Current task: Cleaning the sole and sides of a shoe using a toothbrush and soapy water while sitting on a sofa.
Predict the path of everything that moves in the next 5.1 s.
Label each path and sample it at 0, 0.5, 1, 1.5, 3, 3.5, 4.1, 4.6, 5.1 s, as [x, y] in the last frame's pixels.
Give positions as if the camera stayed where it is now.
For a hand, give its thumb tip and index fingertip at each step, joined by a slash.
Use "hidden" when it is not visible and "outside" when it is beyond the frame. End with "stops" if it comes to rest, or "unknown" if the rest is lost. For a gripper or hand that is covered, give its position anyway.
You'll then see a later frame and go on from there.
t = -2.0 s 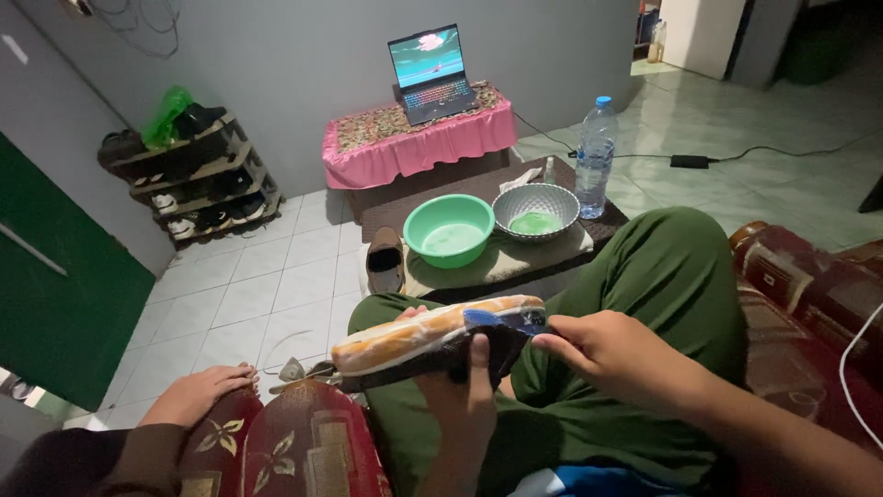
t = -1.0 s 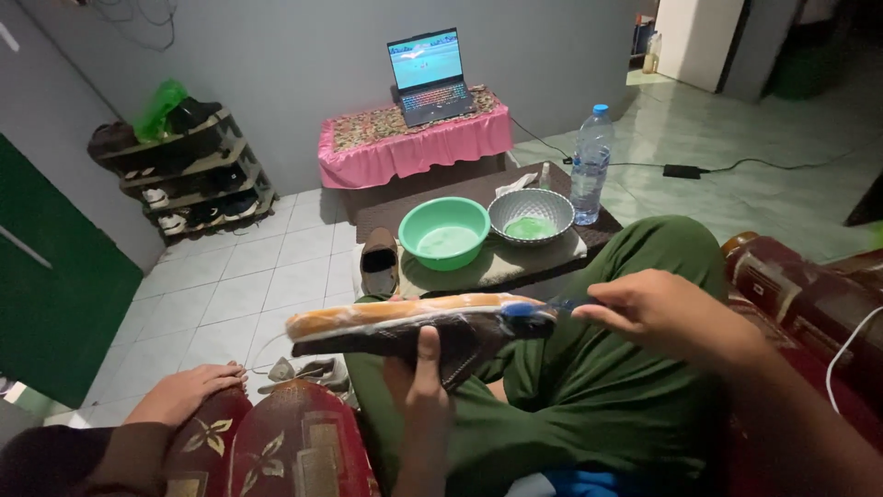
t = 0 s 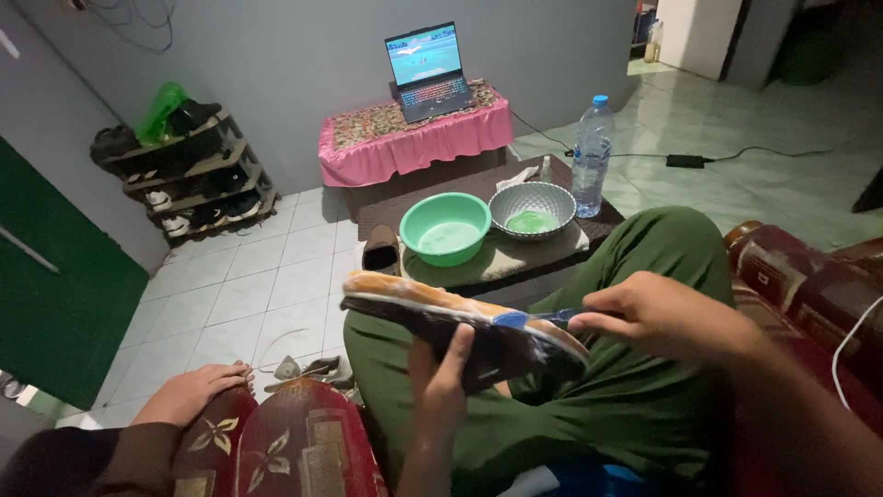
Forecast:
brown slip-on shoe with orange sole: [466, 330] [443, 324] [401, 317] [401, 315] [413, 321] [418, 320] [415, 316] [435, 316] [464, 337]
blue toothbrush: [556, 316] [558, 312] [575, 303] [572, 303] [579, 305] [574, 291] [583, 294] [601, 294] [579, 307]
left hand: [463, 329]/[449, 298] [435, 325]/[425, 308] [370, 319]/[368, 302] [356, 314]/[365, 289] [220, 396]/[251, 374] stops
right hand: [574, 327]/[623, 331] [575, 321]/[606, 340] [592, 311]/[633, 322] [589, 311]/[636, 318] [595, 312]/[608, 324] [595, 300]/[594, 306] [606, 300]/[594, 305] [614, 301]/[603, 306] [602, 312]/[595, 313]

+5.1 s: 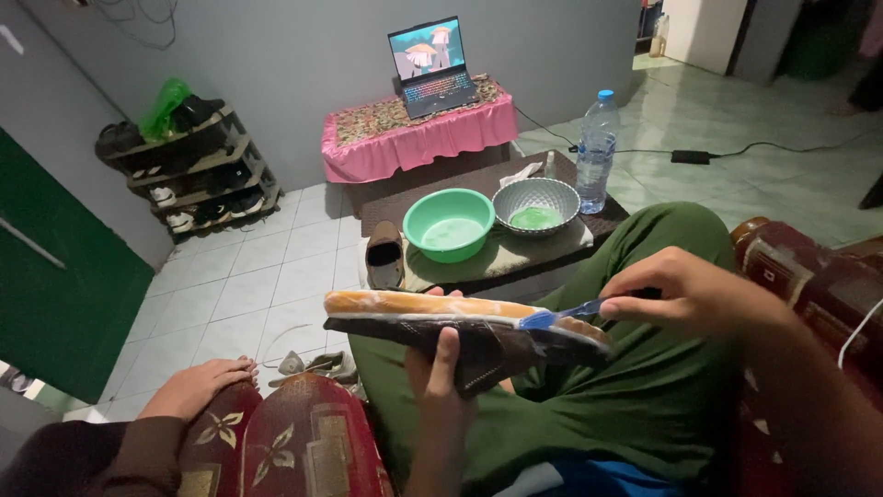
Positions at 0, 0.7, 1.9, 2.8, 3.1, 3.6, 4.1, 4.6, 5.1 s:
brown slip-on shoe with orange sole: [466, 335] [487, 340] [540, 354] [502, 342] [498, 342] [499, 344] [497, 341] [494, 339] [488, 335]
blue toothbrush: [582, 309] [589, 309] [552, 323] [557, 325] [566, 331] [571, 340] [572, 339] [576, 328] [584, 313]
left hand: [224, 388]/[255, 369] [224, 392]/[255, 369] [319, 386]/[343, 368] [533, 355]/[491, 307] [543, 363]/[514, 319] [542, 367]/[536, 334] [538, 366]/[524, 329] [531, 361]/[501, 322] [520, 352]/[512, 328]
right hand: [606, 315]/[599, 316] [609, 316]/[602, 317] [573, 329]/[580, 331] [573, 331]/[590, 340] [576, 333]/[588, 341] [577, 344]/[590, 348] [579, 338]/[588, 343] [584, 332]/[611, 335] [596, 321]/[633, 328]

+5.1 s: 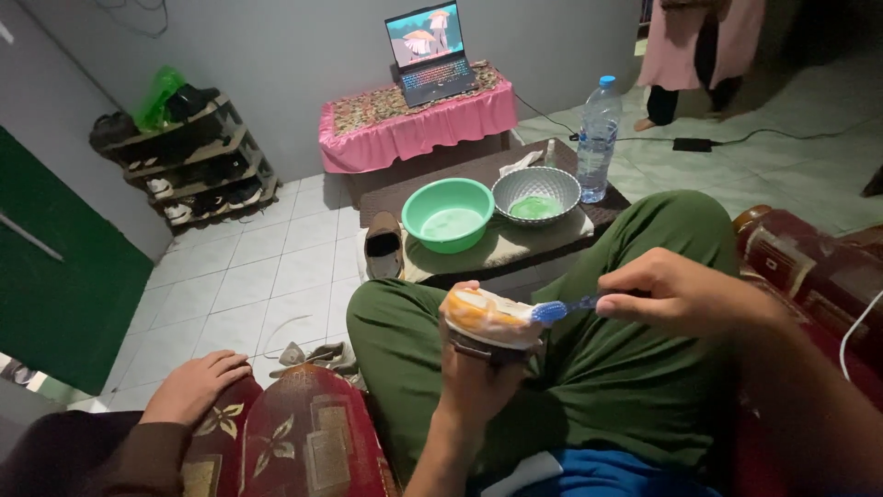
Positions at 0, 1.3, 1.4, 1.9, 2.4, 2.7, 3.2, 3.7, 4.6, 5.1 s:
brown slip-on shoe with orange sole: [490, 324] [502, 325] [493, 326] [490, 332] [482, 329] [477, 332] [471, 328] [406, 345] [425, 301] [415, 281]
blue toothbrush: [586, 302] [567, 322] [568, 308] [575, 330] [565, 325] [561, 308] [555, 308] [576, 281] [591, 306] [612, 268]
left hand: [522, 342]/[514, 318] [532, 349]/[526, 317] [534, 344]/[519, 314] [534, 351]/[496, 304] [522, 348]/[487, 303] [530, 350]/[490, 306] [523, 344]/[473, 298] [460, 342]/[396, 300] [385, 341]/[371, 290] [406, 340]/[354, 308]
right hand: [599, 310]/[636, 317] [573, 320]/[593, 321] [573, 307]/[597, 311] [583, 325]/[598, 327] [571, 324]/[588, 324] [564, 314]/[589, 320] [559, 312]/[587, 319] [576, 286]/[619, 289] [562, 317]/[552, 279] [568, 288]/[567, 290]

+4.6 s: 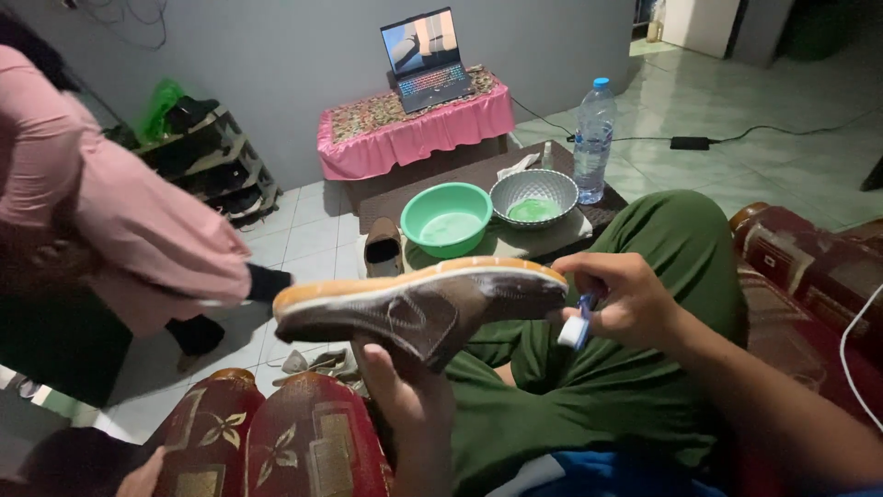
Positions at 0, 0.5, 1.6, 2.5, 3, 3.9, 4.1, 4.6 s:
brown slip-on shoe with orange sole: [421, 306] [412, 287] [410, 310] [413, 309] [424, 310] [401, 307] [416, 307] [408, 301]
blue toothbrush: [585, 308] [605, 269] [546, 320] [565, 270] [538, 301] [558, 259] [530, 299] [573, 251]
left hand: [382, 347]/[367, 297] [404, 345]/[353, 315] [329, 321]/[377, 283] [369, 347]/[407, 308] [429, 327]/[379, 318] [369, 322]/[372, 305] [384, 321]/[388, 303] [366, 329]/[406, 297]
right hand: [558, 319]/[547, 281] [563, 290]/[562, 292] [551, 316]/[547, 329] [588, 289]/[582, 277] [560, 309]/[557, 298] [576, 261]/[567, 261] [548, 296]/[542, 292] [586, 261]/[582, 263]

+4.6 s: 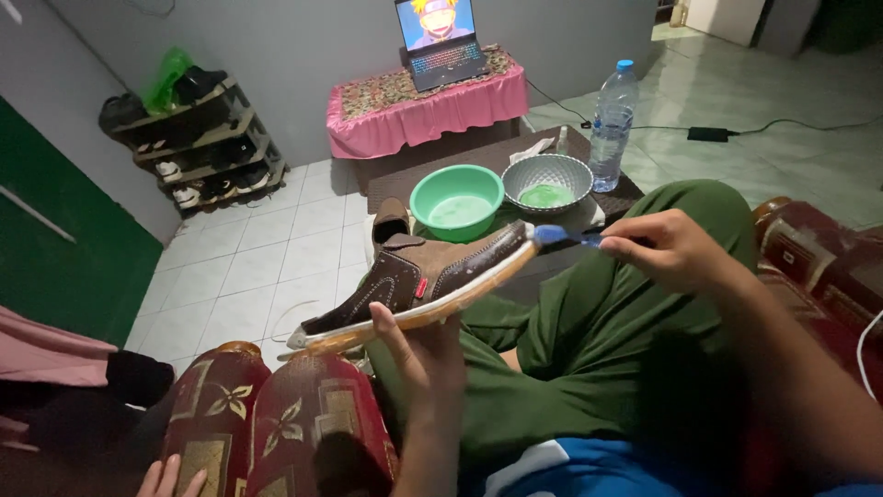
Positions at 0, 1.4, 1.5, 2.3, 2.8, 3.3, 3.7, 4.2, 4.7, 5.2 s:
brown slip-on shoe with orange sole: [421, 284] [443, 288] [449, 290] [432, 293] [433, 297] [434, 299] [464, 301] [489, 297] [515, 319] [517, 320]
blue toothbrush: [590, 240] [606, 256] [592, 278] [601, 264] [570, 290] [571, 283] [568, 308] [549, 301] [560, 292] [556, 302]
left hand: [378, 310]/[418, 279] [368, 310]/[413, 265] [375, 309]/[420, 261] [381, 321]/[434, 282] [438, 321]/[428, 311] [437, 318]/[441, 320] [465, 315]/[458, 332] [504, 314]/[461, 269] [538, 334]/[488, 265] [535, 335]/[489, 268]
right hand: [604, 251]/[599, 253] [613, 260]/[613, 257] [606, 276]/[609, 268] [616, 270]/[622, 255] [586, 301]/[603, 271] [587, 293]/[607, 267] [585, 316]/[598, 285] [579, 296]/[588, 273] [595, 281]/[598, 260] [591, 296]/[593, 270]

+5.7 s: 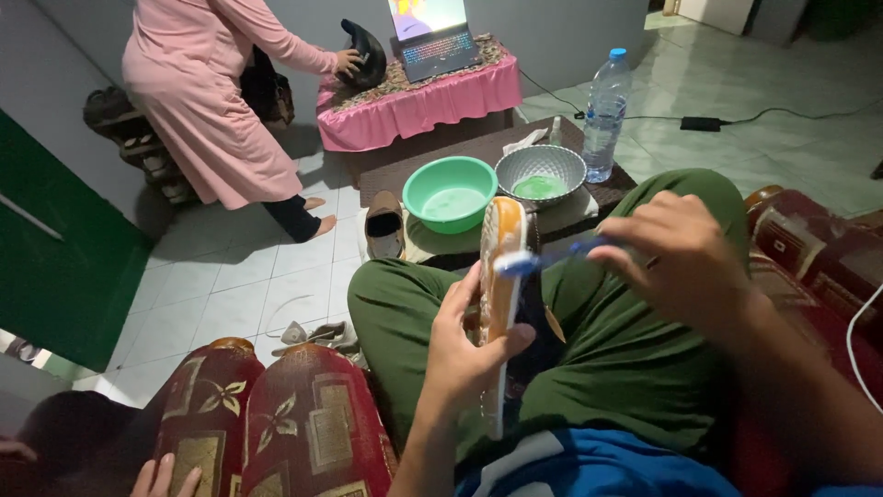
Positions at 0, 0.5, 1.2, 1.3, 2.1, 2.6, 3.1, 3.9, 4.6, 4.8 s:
brown slip-on shoe with orange sole: [512, 309] [526, 318] [519, 335] [522, 335] [556, 354] [565, 358] [564, 357] [559, 359] stops
blue toothbrush: [563, 253] [592, 262] [575, 323] [575, 328] [591, 244] [593, 244] [593, 251] [594, 224] [579, 287] [586, 269]
left hand: [527, 327]/[484, 257] [533, 361]/[510, 276] [526, 345]/[516, 348] [525, 339]/[521, 357] [568, 390]/[568, 386] [560, 404]/[567, 392] [556, 403]/[565, 395] [544, 420]/[542, 411] [551, 404]/[536, 389] [564, 403]/[542, 376]
right hand: [588, 264]/[596, 245] [614, 264]/[607, 250] [588, 320]/[587, 288] [591, 325]/[589, 291] [603, 253]/[611, 252] [604, 252]/[611, 254] [604, 255]/[608, 254] [604, 232]/[617, 242] [605, 283]/[617, 281] [606, 269]/[624, 260]

